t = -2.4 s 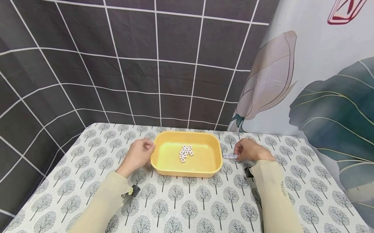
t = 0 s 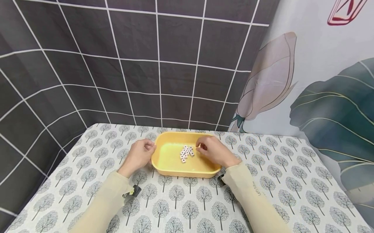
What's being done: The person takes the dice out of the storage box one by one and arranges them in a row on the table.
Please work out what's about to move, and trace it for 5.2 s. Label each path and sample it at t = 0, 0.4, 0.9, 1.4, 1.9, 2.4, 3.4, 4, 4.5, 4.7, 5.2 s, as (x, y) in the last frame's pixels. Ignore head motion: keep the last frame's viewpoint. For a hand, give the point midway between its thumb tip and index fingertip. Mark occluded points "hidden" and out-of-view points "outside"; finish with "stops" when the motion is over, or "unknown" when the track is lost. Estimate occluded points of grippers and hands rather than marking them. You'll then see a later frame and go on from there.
small white die: (192, 154) (192, 154) (194, 157) (195, 160) (200, 157) (208, 150) (235, 147) (242, 151) (239, 157) stops
right hand: (199, 149) (193, 155) (195, 160) (197, 164) (202, 160) (209, 153) (236, 149) (246, 155) (247, 161) (245, 162) (243, 161)

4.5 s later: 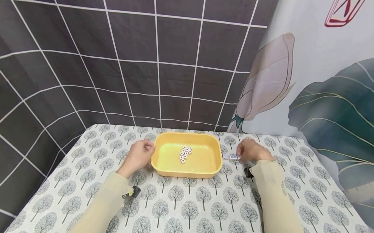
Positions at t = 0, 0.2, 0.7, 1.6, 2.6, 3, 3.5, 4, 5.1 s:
right hand: (246, 161) (244, 162) (242, 161) (222, 140) (188, 158) (185, 160) (185, 164) (185, 166) (189, 166)

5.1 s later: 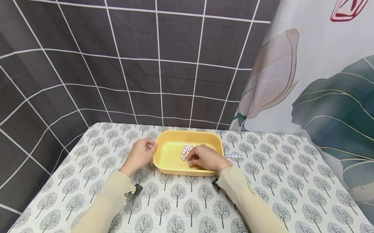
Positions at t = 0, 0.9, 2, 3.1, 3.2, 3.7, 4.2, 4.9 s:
small white die: hidden (201, 152) (223, 145) (247, 148) (247, 149) (244, 155) stops
right hand: (190, 165) (203, 156) (227, 148) (251, 151) (251, 153) (250, 158) (248, 159) (231, 144)

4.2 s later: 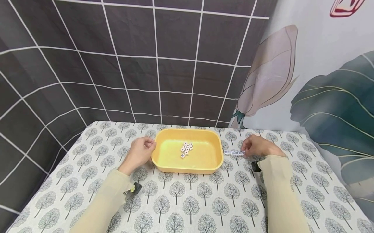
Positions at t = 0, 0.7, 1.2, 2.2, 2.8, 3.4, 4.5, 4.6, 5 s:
small white die: (183, 156) (183, 156) (183, 156) hidden (187, 158) (195, 153) (218, 144) (221, 143) (235, 143)
right hand: (247, 157) (230, 142) (205, 144) (185, 161) (190, 161) (197, 155) (225, 146) (228, 146) (240, 147)

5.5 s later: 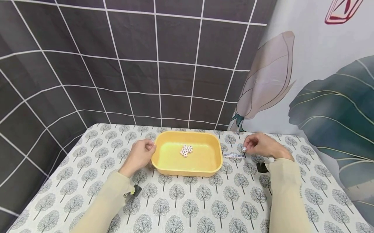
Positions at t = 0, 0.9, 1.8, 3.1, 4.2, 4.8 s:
small white die: (244, 149) (246, 156) stops
right hand: (249, 152) (251, 160) (248, 147) (201, 146) (189, 160) (192, 158)

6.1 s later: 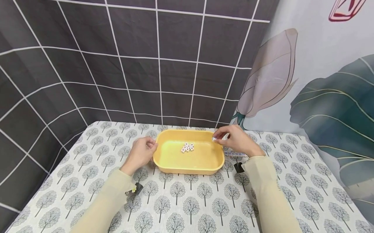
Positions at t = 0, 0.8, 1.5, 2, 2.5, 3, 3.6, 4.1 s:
small white die: (214, 138) (231, 137) (247, 144) (250, 151) (250, 153) stops
right hand: (217, 141) (234, 140) (253, 146) (255, 153) (255, 156) (253, 157) (253, 156) (247, 145)

